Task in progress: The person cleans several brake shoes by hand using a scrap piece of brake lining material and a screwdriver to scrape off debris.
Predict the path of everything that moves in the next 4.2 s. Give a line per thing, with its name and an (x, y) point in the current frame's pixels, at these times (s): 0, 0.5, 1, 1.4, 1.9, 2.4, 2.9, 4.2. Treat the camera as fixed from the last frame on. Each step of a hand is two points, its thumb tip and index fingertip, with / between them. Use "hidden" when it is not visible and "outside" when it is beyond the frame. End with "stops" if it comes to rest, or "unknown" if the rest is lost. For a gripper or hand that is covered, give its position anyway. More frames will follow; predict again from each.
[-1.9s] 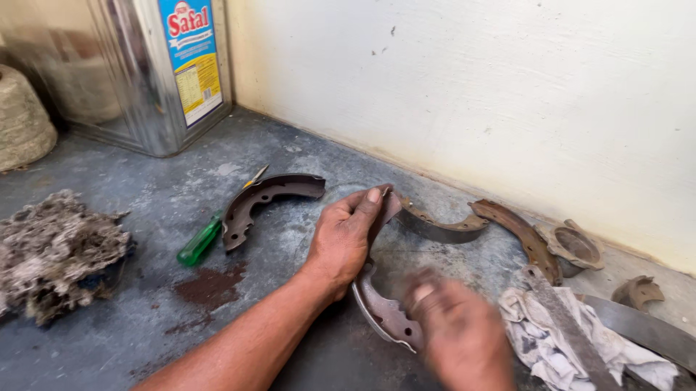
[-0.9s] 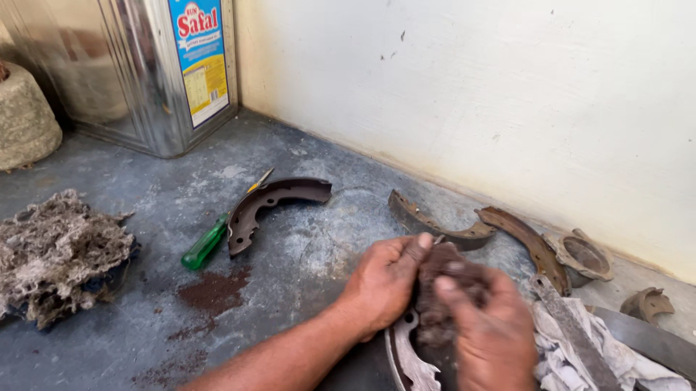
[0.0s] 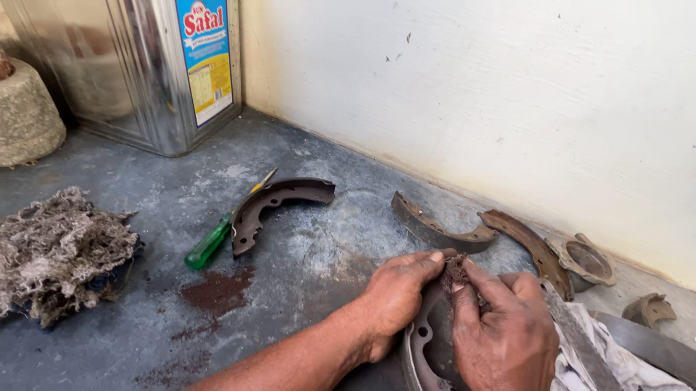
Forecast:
curved brake shoe with grey lining: (419, 337) (417, 339) (417, 333) (412, 341) (405, 320) (412, 335) (396, 321) (410, 271)
brown wad of fibrous rag: (457, 277) (442, 285) (459, 293) (426, 309) (483, 309) (454, 271) (413, 310) (456, 284)
left hand: (438, 256)/(460, 261) (435, 261)/(456, 267) (434, 257)/(458, 261) (436, 262)/(457, 266) (423, 233)/(444, 243) (428, 253)/(451, 258) (410, 234)/(433, 250) (417, 224)/(413, 208)
right hand: (458, 286)/(473, 267) (434, 309)/(432, 288) (469, 297)/(468, 281) (436, 339)/(420, 316) (512, 284)/(503, 267) (452, 286)/(468, 263) (428, 341)/(420, 324) (467, 317)/(461, 289)

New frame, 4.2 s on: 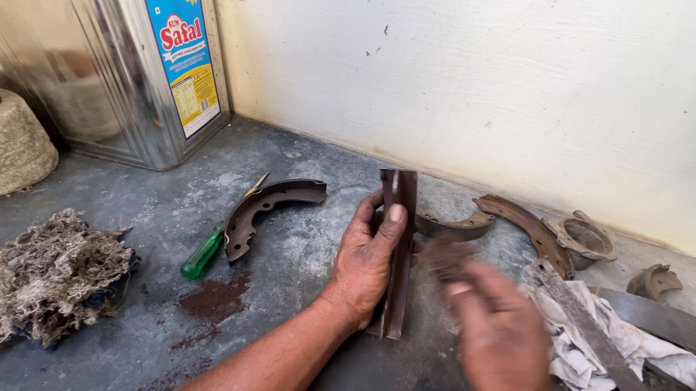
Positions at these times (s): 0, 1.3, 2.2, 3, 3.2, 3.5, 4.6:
curved brake shoe with grey lining: (398, 255) (411, 255) (395, 261) (407, 271) (426, 285) (470, 333) (456, 317)
brown wad of fibrous rag: (446, 264) (422, 298) (349, 318) (416, 297) (424, 285) (484, 260) (489, 271)
left hand: (399, 207)/(397, 192) (407, 229)/(420, 247) (369, 216)/(401, 233) (390, 234)/(417, 254) (421, 264)/(442, 274) (464, 291)/(479, 314) (447, 283)/(468, 299)
right hand: (459, 295)/(452, 269) (420, 304)/(424, 289) (387, 335)/(375, 318) (424, 317)/(426, 304) (432, 309)/(434, 292) (484, 285)/(486, 280) (498, 252)/(493, 249)

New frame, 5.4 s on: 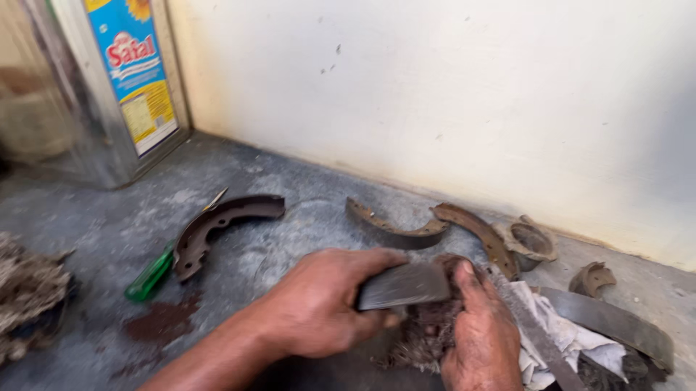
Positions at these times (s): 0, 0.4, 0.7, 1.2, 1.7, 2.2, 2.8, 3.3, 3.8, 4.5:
curved brake shoe with grey lining: (402, 286) (384, 282) (373, 267) (365, 268) (375, 255) (367, 259) (370, 262) (372, 269) (367, 277) (362, 266)
brown wad of fibrous rag: (430, 326) (421, 316) (417, 287) (408, 290) (465, 313) (426, 314) (417, 319) (437, 320) (414, 335) (412, 330)
left hand: (395, 321)/(409, 262) (363, 309)/(376, 271) (357, 293)/(368, 254) (351, 285)/(358, 253) (367, 272)/(372, 242) (363, 280)/(370, 245) (369, 282)/(372, 245) (372, 287)/(375, 249) (355, 294)/(368, 256) (361, 283)/(358, 252)
right hand: (467, 265)/(450, 258) (424, 281)/(426, 275) (395, 290)/(403, 267) (385, 296)/(413, 296) (511, 262)/(478, 266) (435, 293)/(442, 275) (438, 287)/(434, 266) (461, 273)/(464, 260) (409, 287)/(410, 289) (387, 296)/(405, 284)

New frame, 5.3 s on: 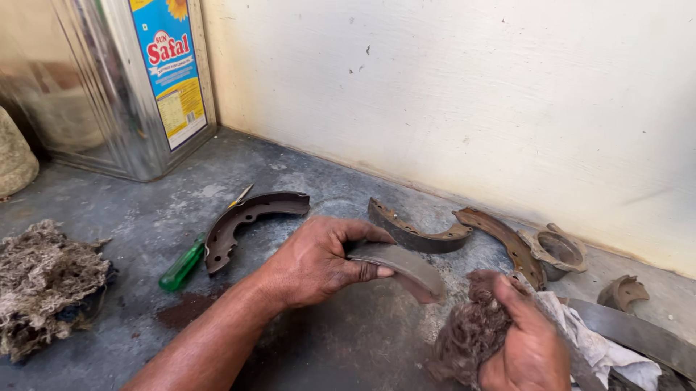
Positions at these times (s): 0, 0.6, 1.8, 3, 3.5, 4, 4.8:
curved brake shoe with grey lining: (394, 261) (398, 271) (375, 283) (361, 297) (355, 304) (371, 295) (386, 288)
brown wad of fibrous rag: (472, 331) (438, 345) (396, 299) (393, 272) (376, 286) (418, 301) (463, 296)
left hand: (392, 279)/(391, 243) (394, 293)/(396, 253) (379, 298)/(380, 279) (377, 265)/(382, 275) (378, 264)/(384, 279) (377, 266)/(378, 284) (396, 270)/(392, 278)
right hand: (501, 280)/(477, 279) (454, 287)/(451, 280) (411, 312)/(407, 288) (409, 299)/(410, 277) (405, 313)/(390, 293) (449, 309)/(436, 278) (185, 285)/(165, 271)

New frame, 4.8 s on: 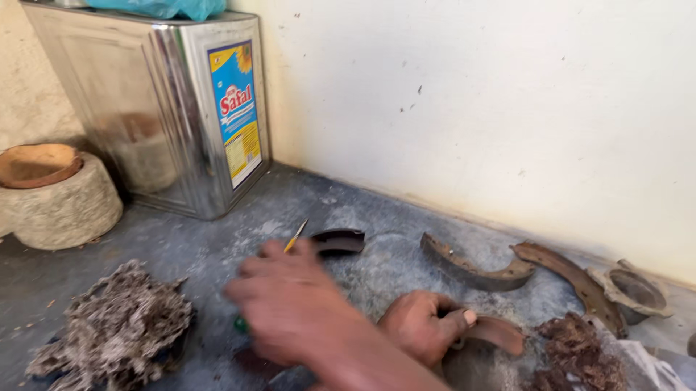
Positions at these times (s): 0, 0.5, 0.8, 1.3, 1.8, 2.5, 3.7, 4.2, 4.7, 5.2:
curved brake shoe with grey lining: (462, 329) (467, 332) (464, 341) (470, 350) (472, 350) (472, 341) (473, 338) (475, 344) (471, 350) (466, 349)
green and yellow screwdriver: (272, 274) (221, 211) outside outside outside outside outside outside outside outside
left hand: (475, 312)/(465, 318) (471, 312)/(463, 324) (480, 321)/(467, 319) (477, 332)/(470, 335) (478, 341)/(476, 333) (474, 349)/(476, 327) (483, 346)/(479, 314) (470, 357)/(475, 329) (475, 359)/(480, 330) (469, 360)/(472, 333)
right hand: (269, 322)/(249, 307) (220, 234)/(215, 229) (662, 314)/(649, 305) outside (545, 373)/(547, 369) (532, 373)/(537, 372) (560, 378)/(570, 379) (532, 369)/(534, 366) (517, 380)/(522, 373) (525, 369)/(526, 369)

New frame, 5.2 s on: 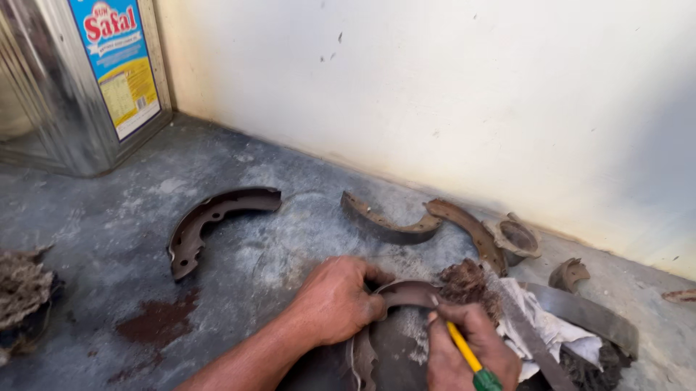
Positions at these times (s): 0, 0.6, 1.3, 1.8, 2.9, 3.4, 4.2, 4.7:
curved brake shoe with grey lining: (381, 298) (384, 299) (389, 298) (389, 297) (389, 291) (401, 286) (412, 287) (417, 290)
green and yellow screwdriver: (478, 371) (436, 383) (455, 384) (459, 377) (460, 370) (479, 360) (479, 362) (476, 368)
left hand: (382, 307)/(388, 282) (391, 304)/(391, 285) (376, 318)/(401, 282) (376, 316)/(389, 273) (376, 312)/(396, 272) (370, 376)/(375, 258) (372, 375)/(393, 277) (377, 372)/(396, 274)
right hand: (433, 311)/(433, 311) (408, 319)/(409, 315) (404, 324)/(407, 316) (407, 322)/(414, 317) (401, 319)/(408, 314) (421, 309)/(422, 305) (412, 311)/(415, 300) (408, 314)/(412, 310)

